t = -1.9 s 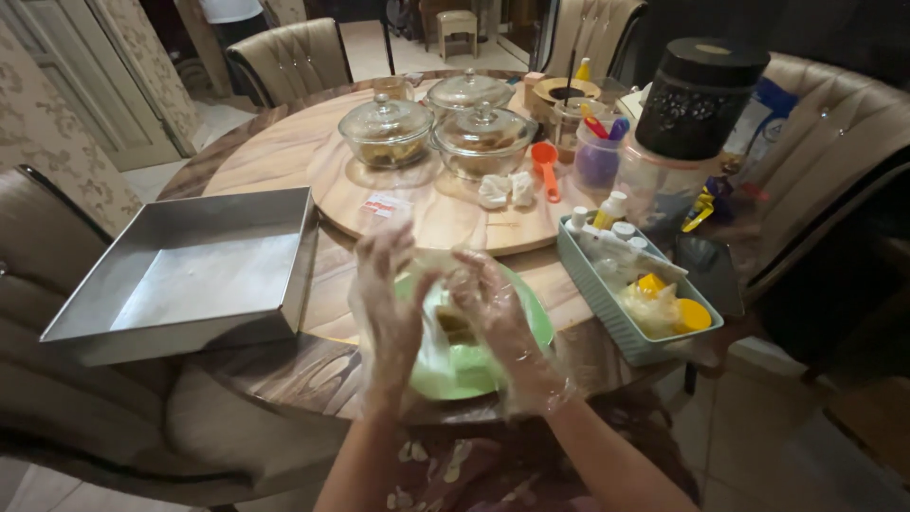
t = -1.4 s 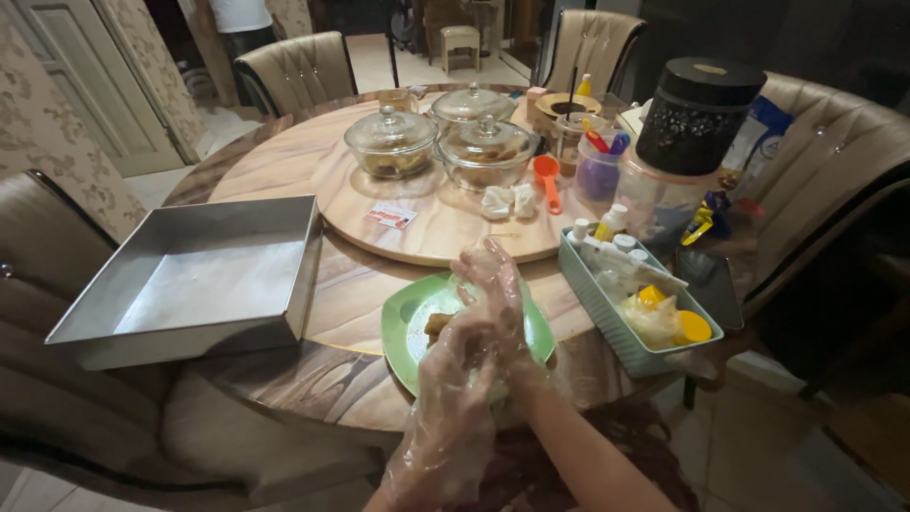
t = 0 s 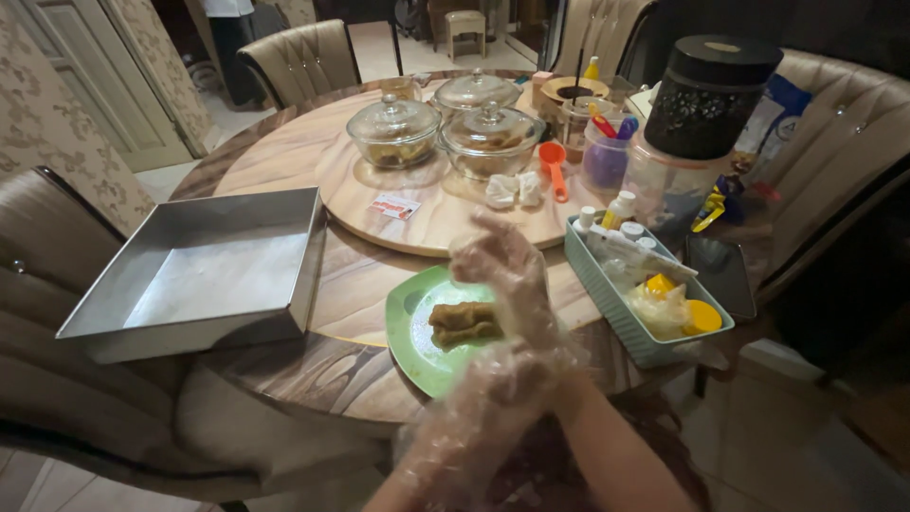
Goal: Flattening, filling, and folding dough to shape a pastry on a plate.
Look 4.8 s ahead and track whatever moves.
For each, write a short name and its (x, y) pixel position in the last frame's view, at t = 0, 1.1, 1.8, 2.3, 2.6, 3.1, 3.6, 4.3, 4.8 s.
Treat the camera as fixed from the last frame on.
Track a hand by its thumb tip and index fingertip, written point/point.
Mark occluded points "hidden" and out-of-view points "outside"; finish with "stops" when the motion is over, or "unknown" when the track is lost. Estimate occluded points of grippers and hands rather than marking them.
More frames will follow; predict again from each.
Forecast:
brown dough: (465, 324) (461, 324) (466, 322) (473, 325) (464, 315) (461, 309) (456, 310) (447, 317) (445, 320)
left hand: (434, 406)/(423, 389) (478, 357)/(473, 298) (455, 357)/(458, 320) (450, 345)/(445, 334) (476, 326)/(473, 298) (469, 340)/(456, 321) (477, 336)/(467, 321) (455, 344)/(453, 331) (436, 325)/(442, 317)
right hand: (468, 253)/(470, 214) (465, 343)/(453, 303) (478, 348)/(476, 318) (527, 311)/(527, 298) (467, 326)/(473, 321) (465, 316)/(473, 318) (469, 310)/(478, 310) (468, 342)/(455, 315) (468, 323)/(465, 319)

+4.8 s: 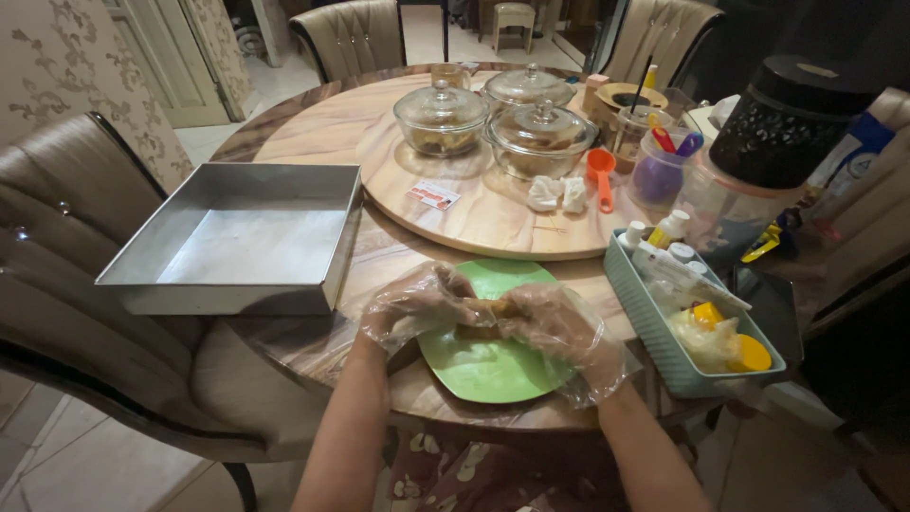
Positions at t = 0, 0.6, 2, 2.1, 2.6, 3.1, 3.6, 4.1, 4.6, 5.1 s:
brown dough: (485, 314) (488, 315) (483, 311) (485, 313) (487, 314) (488, 311) (504, 317) (510, 313) (516, 318) (522, 322)
left hand: (468, 318)/(475, 310) (469, 312)/(476, 310) (455, 310)/(466, 304) (470, 351)/(480, 317) (470, 342)/(469, 323) (476, 341)/(472, 324) (497, 344)/(492, 315) (504, 329)/(502, 325) (512, 334)/(515, 332) (524, 336)/(530, 333)
right hand: (500, 321)/(498, 315) (511, 288)/(505, 301) (490, 319)/(487, 319) (477, 332)/(488, 313) (479, 316)/(492, 319) (486, 329)/(490, 312) (511, 340)/(518, 314) (536, 336)/(532, 303) (519, 328)/(531, 329) (560, 375)/(558, 347)

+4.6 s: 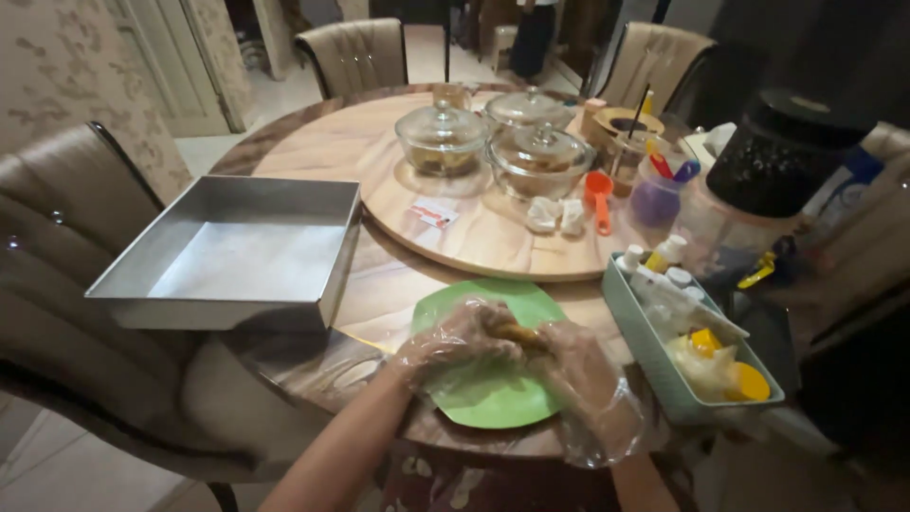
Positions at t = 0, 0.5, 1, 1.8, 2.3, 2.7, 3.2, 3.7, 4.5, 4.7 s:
brown dough: (518, 337) (523, 341) (519, 333) (526, 334) (490, 337) (490, 321) (485, 329) (471, 328) (491, 336) (498, 345)
left hand: (514, 354)/(517, 351) (527, 357)/(533, 353) (524, 350)/(527, 344) (518, 343)/(529, 328) (477, 321)/(483, 323) (472, 351)/(481, 329) (477, 359)/(480, 344) (457, 340)/(472, 298) (479, 336)/(479, 324) (485, 357)/(485, 328)
right hand: (520, 347)/(531, 348) (561, 395)/(559, 367) (551, 362)/(540, 354) (530, 358)/(531, 343) (501, 336)/(506, 334) (497, 346)/(491, 338) (496, 347)/(482, 339) (460, 362)/(459, 330) (515, 346)/(504, 334) (520, 352)/(515, 334)

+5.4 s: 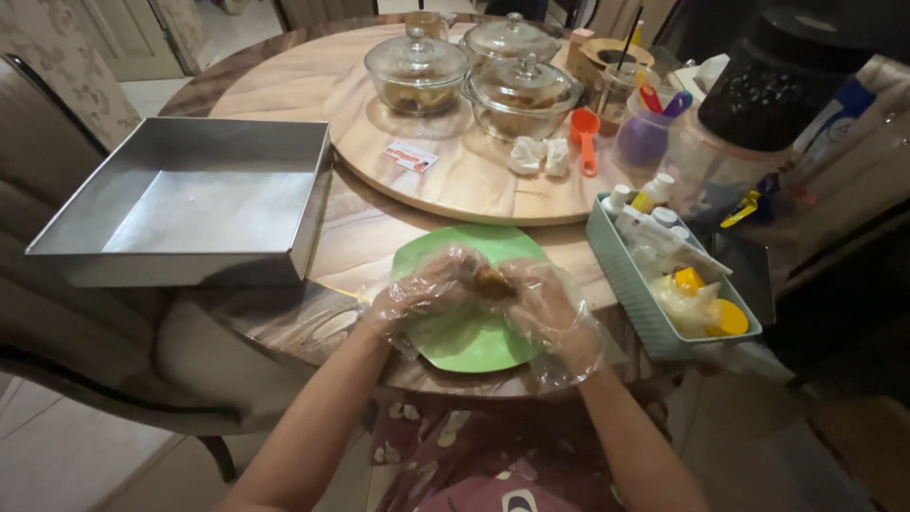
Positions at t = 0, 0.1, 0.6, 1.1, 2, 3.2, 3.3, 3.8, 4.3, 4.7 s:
brown dough: (491, 284) (487, 282) (482, 279) (470, 303) (474, 307) (476, 308) (477, 305) (477, 301) (473, 305) (487, 292)
left hand: (474, 291)/(483, 264) (467, 281)/(476, 267) (473, 281)/(464, 270) (439, 306)/(464, 293) (448, 294)/(443, 290) (479, 314)/(478, 297) (481, 310)/(479, 295) (469, 277)/(467, 278) (471, 281)/(468, 279) (492, 310)/(490, 292)
right hand: (522, 285)/(504, 288) (498, 305)/(496, 291) (492, 293)/(487, 273) (530, 300)/(491, 270) (539, 278)/(518, 260) (469, 293)/(473, 295) (468, 285)/(472, 291) (484, 288)/(487, 286) (490, 291)/(490, 288) (492, 315)/(492, 294)

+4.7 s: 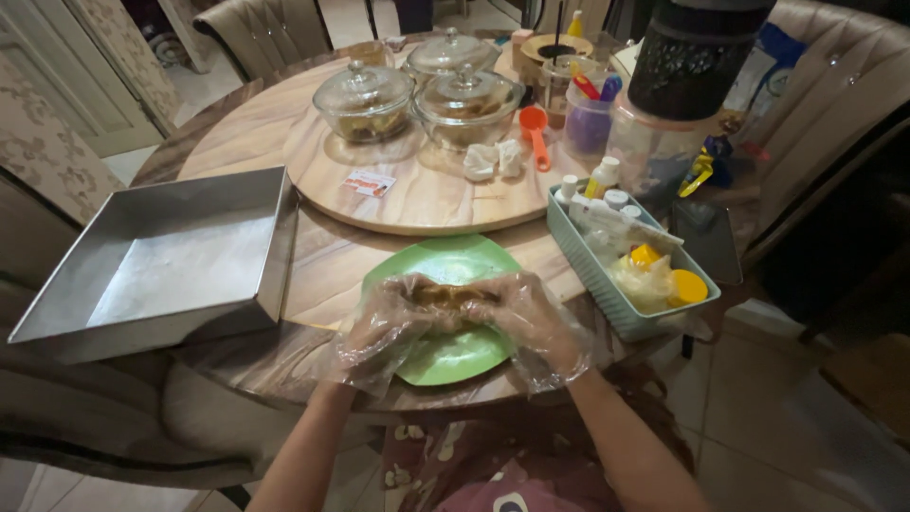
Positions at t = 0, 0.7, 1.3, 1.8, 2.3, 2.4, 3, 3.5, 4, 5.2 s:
brown dough: (449, 300) (437, 306) (434, 312) (439, 313) (418, 304) (422, 306) (437, 297) (434, 279) (426, 290) (423, 286)
left hand: (453, 316)/(451, 300) (437, 313)/(438, 300) (423, 302)/(421, 292) (422, 322)/(405, 311) (403, 281)/(410, 275) (381, 276)/(391, 268) (388, 313)/(395, 304) (420, 312)/(428, 289) (411, 305)/(408, 307) (426, 279)/(419, 289)
right hand: (460, 321)/(458, 301) (433, 302)/(444, 304) (432, 312)/(436, 299) (449, 286)/(443, 282) (446, 299)/(442, 298) (467, 288)/(462, 292) (421, 326)/(436, 291) (420, 305)/(435, 271) (426, 306)/(428, 285) (465, 271)/(454, 268)

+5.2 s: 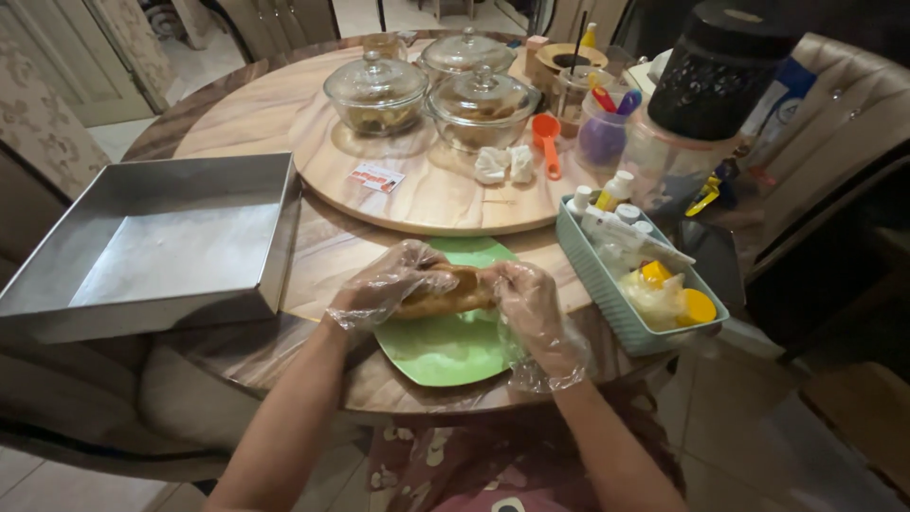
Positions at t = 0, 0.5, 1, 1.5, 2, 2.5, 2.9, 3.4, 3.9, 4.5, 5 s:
brown dough: (446, 290) (446, 313) (451, 302) (463, 286) (454, 286) (459, 290) (456, 283) (453, 300) (456, 283) (443, 320) (434, 312)
left hand: (451, 283)/(442, 292) (467, 275)/(472, 285) (478, 271)/(483, 269) (462, 332)/(460, 311) (459, 277)/(464, 248) (475, 285)/(482, 268) (439, 275)/(441, 244) (443, 293)/(436, 272) (468, 302)/(463, 277) (449, 301)/(464, 271) (443, 296)/(440, 272)
right hand: (489, 278)/(478, 274) (455, 286)/(475, 285) (448, 285)/(468, 260) (462, 276)/(471, 265) (445, 300)/(451, 281) (436, 286)/(449, 276) (431, 254)/(434, 242) (435, 267)/(424, 244) (472, 234)/(467, 210) (452, 275)/(462, 263) (453, 275)/(456, 271)

